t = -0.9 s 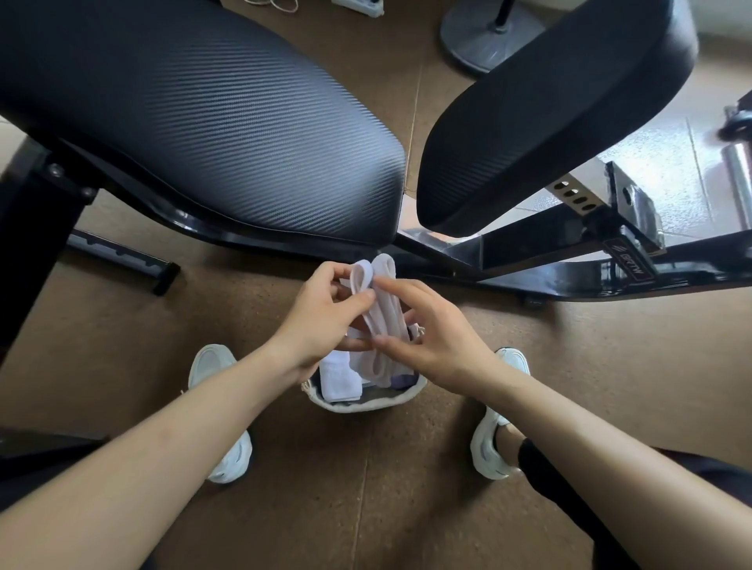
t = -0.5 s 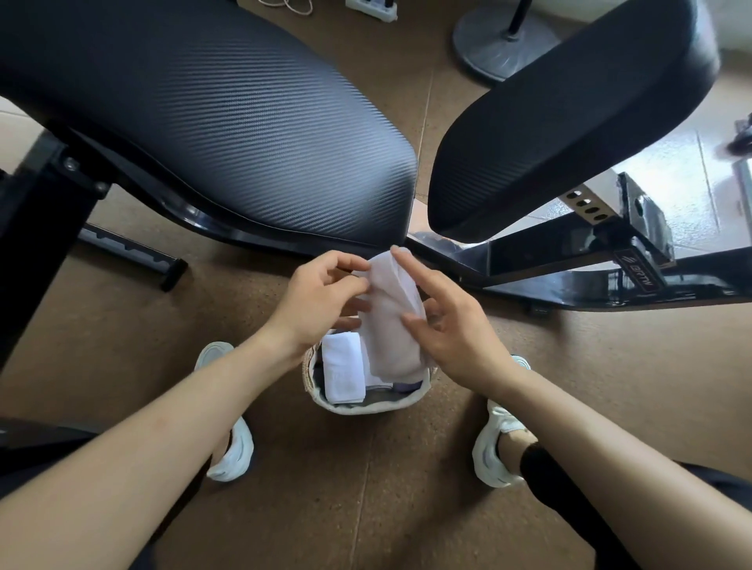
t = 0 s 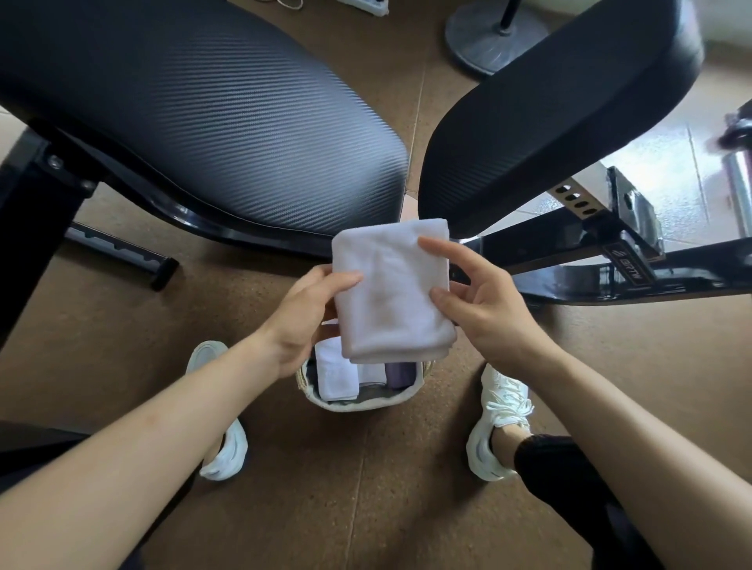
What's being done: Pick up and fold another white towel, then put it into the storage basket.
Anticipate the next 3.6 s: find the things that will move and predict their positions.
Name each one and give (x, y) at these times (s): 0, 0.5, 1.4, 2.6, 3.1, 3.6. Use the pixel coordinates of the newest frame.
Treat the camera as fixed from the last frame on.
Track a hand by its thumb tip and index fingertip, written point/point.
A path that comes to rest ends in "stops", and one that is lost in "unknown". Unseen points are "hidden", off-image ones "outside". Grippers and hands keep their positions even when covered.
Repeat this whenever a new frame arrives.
white towel: (392, 291) (390, 303) (388, 309) (377, 375) (383, 357) (382, 358)
left hand: (362, 274)/(360, 273) (382, 333)/(381, 257) (366, 315)/(385, 273) (352, 391)/(350, 359) (348, 383)/(349, 343) (349, 385)/(346, 340)
right hand: (434, 293)/(422, 245) (423, 310)/(415, 258) (379, 313)/(395, 261) (380, 395)/(382, 340) (395, 372)/(384, 331) (380, 388)/(384, 342)

